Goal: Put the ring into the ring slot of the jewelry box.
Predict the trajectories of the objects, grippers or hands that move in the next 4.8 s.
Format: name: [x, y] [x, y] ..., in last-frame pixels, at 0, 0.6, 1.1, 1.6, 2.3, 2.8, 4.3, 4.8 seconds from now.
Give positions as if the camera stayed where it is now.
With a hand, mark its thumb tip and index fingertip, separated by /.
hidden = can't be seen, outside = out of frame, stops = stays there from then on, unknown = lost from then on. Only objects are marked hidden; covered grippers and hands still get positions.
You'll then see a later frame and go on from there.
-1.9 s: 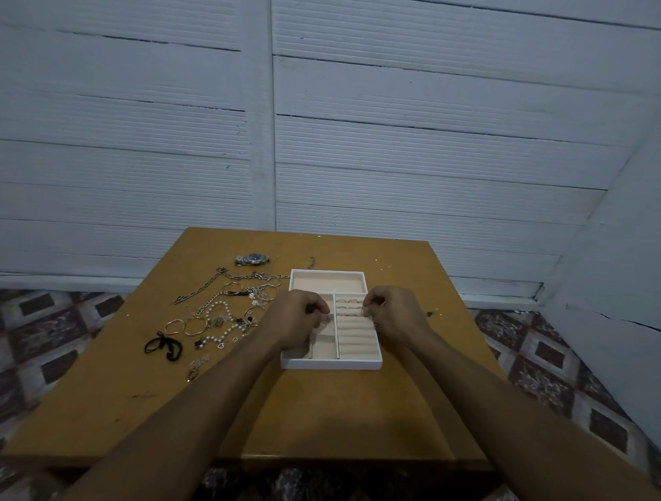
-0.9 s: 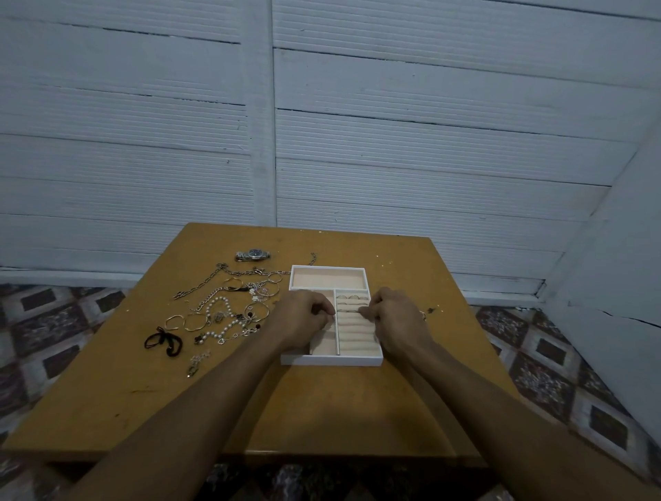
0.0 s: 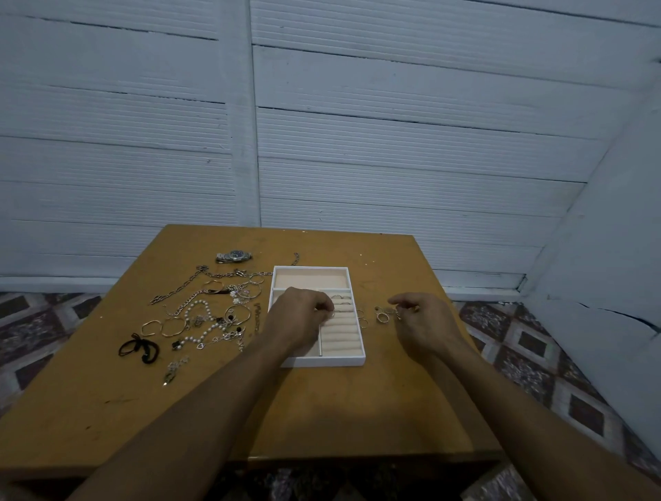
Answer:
slim decorated ring: [362, 313] [362, 313] [362, 313] [362, 319] [381, 331] [410, 339] [417, 346] [420, 348]
left hand: [329, 310]/[332, 309] [315, 315]/[331, 305] [319, 314]/[334, 306] [326, 299]/[331, 296] [368, 294]/[364, 282] [360, 298]/[361, 285] [374, 311]/[366, 285] [370, 318]/[367, 294]
right hand: [404, 302]/[391, 297] [406, 310]/[393, 306] [401, 311]/[389, 307] [358, 317]/[366, 317] [385, 327]/[389, 329] [410, 337]/[419, 338] [415, 342]/[421, 343] [429, 341]/[420, 346]

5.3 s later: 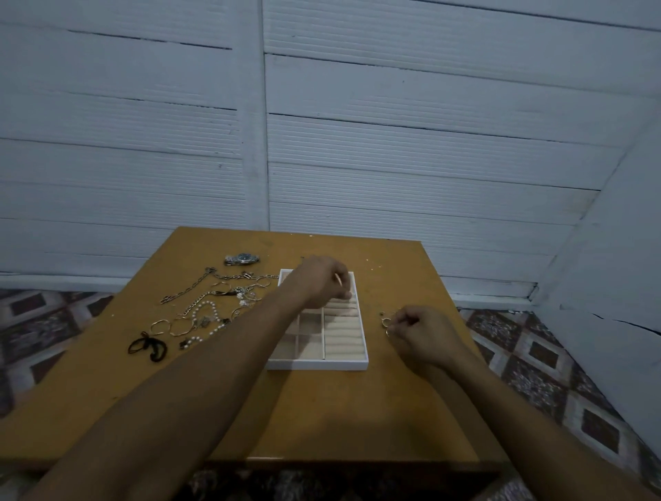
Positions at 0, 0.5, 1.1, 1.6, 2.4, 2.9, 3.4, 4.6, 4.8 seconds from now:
slim decorated ring: [386, 331] [349, 311] [348, 313] [347, 318] stops
thin gold ring: [340, 281] [305, 304] [328, 307] [324, 308] [340, 313] [340, 316] [341, 316] [335, 318] [335, 318]
thick silver ring: [385, 322] [385, 322] [385, 322] [385, 322] [385, 322] [385, 322] [385, 322] [393, 319] [390, 309]
left hand: [350, 296]/[346, 290] [310, 304]/[310, 303] [332, 306]/[332, 306] [328, 304]/[328, 305] [345, 306]/[345, 307] [333, 316]/[353, 309] [331, 324]/[351, 312] [396, 313]/[387, 304] [393, 307]/[390, 301]
right hand: [392, 325]/[389, 330] [353, 306]/[349, 309] [356, 308]/[351, 309] [358, 315]/[349, 309] [383, 312]/[371, 306] [389, 312]/[375, 308] [403, 308]/[390, 304] [412, 318]/[412, 317] [410, 320]/[411, 320]

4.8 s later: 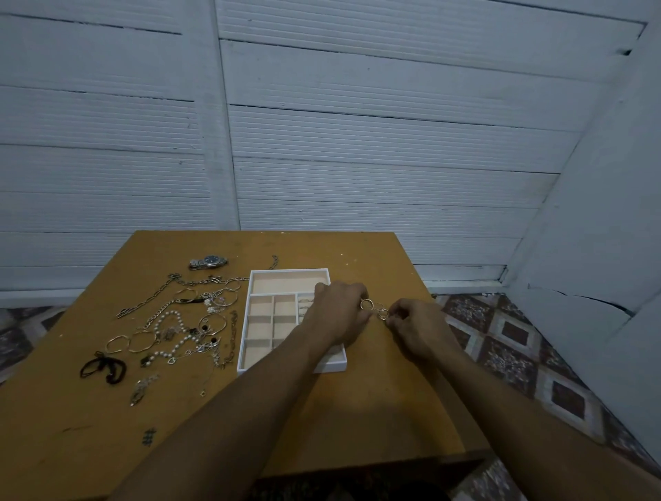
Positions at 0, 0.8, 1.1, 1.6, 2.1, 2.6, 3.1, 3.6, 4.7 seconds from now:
thick silver ring: [367, 305] [284, 313] [294, 315] [310, 323] [310, 327] [313, 327] [311, 328] stops
silver ring with stone: [384, 314] [339, 307] [323, 313] [336, 317] [342, 317] [342, 316] [336, 315] [340, 317] [334, 320]
left hand: [370, 303]/[366, 297] [286, 318]/[286, 304] [289, 319]/[291, 304] [311, 324]/[312, 319] [308, 332]/[310, 325] [306, 324]/[317, 320] [309, 318]/[318, 313] [310, 324]/[307, 320] [290, 315]/[294, 311]
right hand: [388, 314]/[388, 314] [342, 309]/[346, 311] [326, 313]/[328, 312] [338, 314]/[339, 314] [343, 315]/[343, 315] [344, 314]/[346, 314] [340, 313]/[340, 313] [343, 315]/[342, 315] [337, 313]/[335, 311]

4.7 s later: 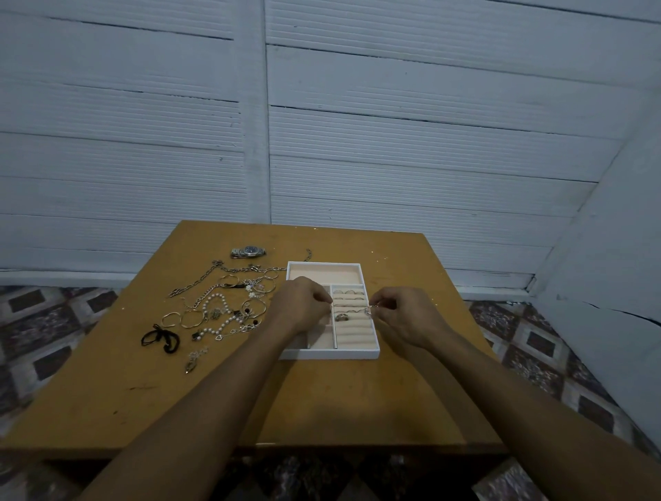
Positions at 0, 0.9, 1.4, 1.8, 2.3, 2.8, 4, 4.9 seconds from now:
thin small ring: hidden hidden hidden hidden hidden [396, 307] [394, 308] [319, 299]
left hand: [327, 303]/[330, 300] [320, 305]/[323, 303] [315, 305]/[318, 301] [313, 305]/[318, 301] [315, 305]/[319, 302] [350, 305]/[350, 303] [396, 304]/[388, 298] [330, 301]/[332, 302]
right hand: [372, 305]/[369, 302] [362, 313]/[356, 305] [365, 311]/[357, 307] [363, 308]/[356, 309] [365, 309]/[357, 309] [426, 304]/[420, 296] [415, 305]/[421, 301] [417, 306]/[421, 306]

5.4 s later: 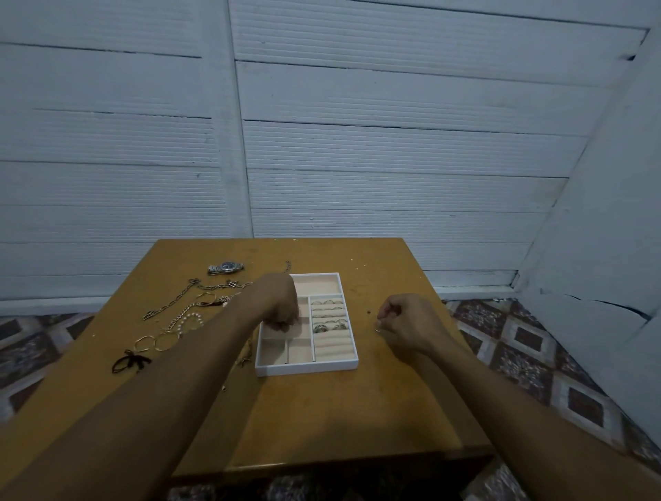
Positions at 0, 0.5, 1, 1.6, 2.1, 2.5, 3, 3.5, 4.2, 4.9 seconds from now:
thin small ring: [301, 316] [307, 320] [320, 326] [321, 334] stops
thin silver ring: [378, 330] [379, 330] [364, 326] [363, 327] [358, 323] [346, 330] [345, 330] [341, 333] [342, 336] hidden
left hand: [293, 314]/[295, 319] [304, 317]/[305, 314] [316, 324]/[319, 321] [318, 331]/[325, 327] [317, 336]/[331, 322] [316, 325]/[327, 318] [317, 332]/[327, 323] [313, 331]/[321, 323] [296, 329]/[305, 323] [381, 307]/[375, 296]
right hand: [377, 321]/[378, 321] [381, 323]/[380, 324] [366, 321]/[363, 323] [367, 324]/[363, 325] [361, 321]/[357, 324] [353, 321]/[346, 326] [351, 318]/[346, 321] [342, 326]/[341, 326] [348, 333]/[339, 324] [409, 311]/[400, 310]

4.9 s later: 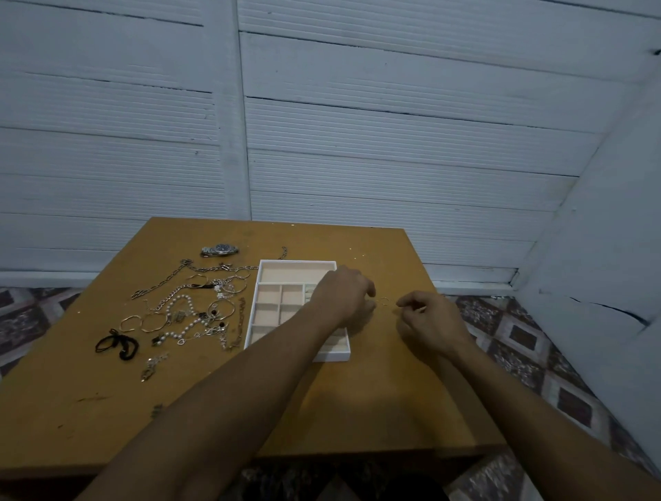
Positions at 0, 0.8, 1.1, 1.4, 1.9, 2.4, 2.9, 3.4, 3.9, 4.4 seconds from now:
thin gold band: [372, 300] [378, 303] [380, 304] [381, 305] [327, 294] [312, 314] [314, 330] [313, 331] [314, 334] [313, 337]
thin gold hoop ring: [386, 304] [386, 304] [386, 304] [401, 308] [383, 304] [387, 308] [362, 320] [364, 320] [369, 318] [362, 319]
left hand: [377, 299]/[371, 288] [379, 300]/[372, 292] [376, 295]/[372, 291] [382, 296]/[377, 294] [329, 290]/[328, 290] [312, 310]/[311, 309] [317, 319]/[320, 315] [315, 321]/[319, 314] [313, 327]/[323, 321] [310, 328]/[323, 319]
right hand: [406, 305]/[396, 303] [409, 316]/[403, 306] [409, 316]/[402, 305] [403, 307]/[399, 302] [384, 297]/[382, 297] [389, 299]/[389, 302] [364, 314]/[363, 314] [364, 313]/[363, 310] [369, 310]/[367, 312] [363, 313]/[364, 316]

